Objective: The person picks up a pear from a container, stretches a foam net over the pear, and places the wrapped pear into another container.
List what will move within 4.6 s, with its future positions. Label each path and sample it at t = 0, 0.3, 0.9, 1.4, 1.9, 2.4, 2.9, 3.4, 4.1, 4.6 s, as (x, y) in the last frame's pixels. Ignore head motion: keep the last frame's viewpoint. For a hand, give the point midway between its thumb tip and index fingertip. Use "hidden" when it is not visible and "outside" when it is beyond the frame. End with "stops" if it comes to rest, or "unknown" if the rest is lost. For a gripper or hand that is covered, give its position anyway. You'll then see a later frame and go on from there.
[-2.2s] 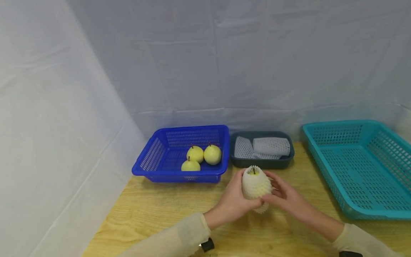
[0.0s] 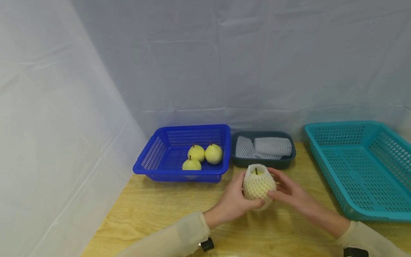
yellow pear in white foam net: (259, 185) (262, 186) (264, 184) (262, 182) (260, 182) (265, 182) (270, 182) (282, 181) (332, 146) (347, 125)
left hand: (253, 183) (252, 183) (253, 179) (257, 180) (253, 178) (258, 181) (262, 180) (273, 180) (303, 190) (336, 188)
right hand: (260, 176) (260, 177) (261, 175) (256, 178) (260, 175) (261, 176) (262, 177) (272, 174) (321, 141) (336, 120)

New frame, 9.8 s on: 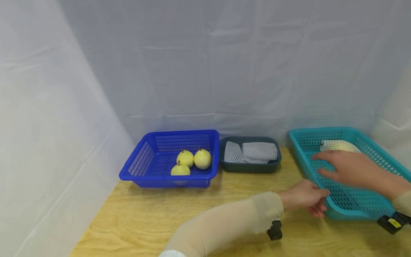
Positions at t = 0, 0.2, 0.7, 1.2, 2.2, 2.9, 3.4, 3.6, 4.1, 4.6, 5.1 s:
left hand: (318, 196) (317, 196) (313, 199) (297, 203) (249, 200) (211, 188) (187, 179) (176, 174) (149, 167) (130, 161) (125, 164)
right hand: (304, 166) (301, 171) (298, 178) (294, 182) (285, 189) (281, 193) (279, 195) (278, 196) (276, 198) (272, 199) (266, 199)

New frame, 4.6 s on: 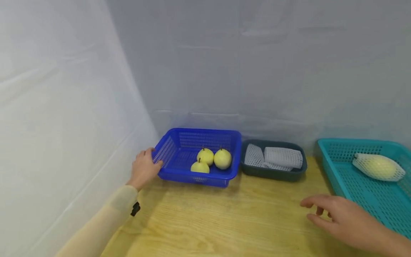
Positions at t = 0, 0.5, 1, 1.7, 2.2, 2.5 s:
left hand: (154, 154) (149, 156) (151, 162) stops
right hand: (292, 208) (285, 207) (269, 206) (238, 190) (223, 165) unknown

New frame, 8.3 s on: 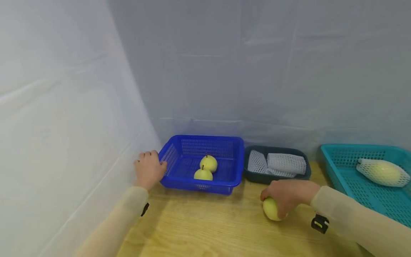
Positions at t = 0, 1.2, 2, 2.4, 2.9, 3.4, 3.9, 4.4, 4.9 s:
left hand: (157, 158) (230, 172) (244, 181) (255, 192) (261, 195) (262, 198) stops
right hand: (265, 207) (261, 201) (272, 197) (278, 195) (285, 182) (282, 165) (277, 156) (275, 155) (277, 158)

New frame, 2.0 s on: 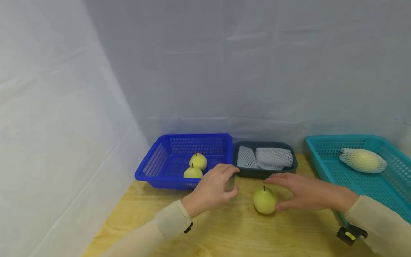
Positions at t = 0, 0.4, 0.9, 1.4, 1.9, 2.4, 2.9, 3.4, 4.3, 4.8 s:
left hand: (233, 177) (245, 187) (251, 190) (252, 192) (252, 193) (252, 194) (252, 194) (251, 194) (249, 183) (254, 169)
right hand: (261, 191) (267, 189) (272, 175) (269, 159) (265, 150) (263, 150) (266, 153) (266, 147) (266, 153) (262, 158)

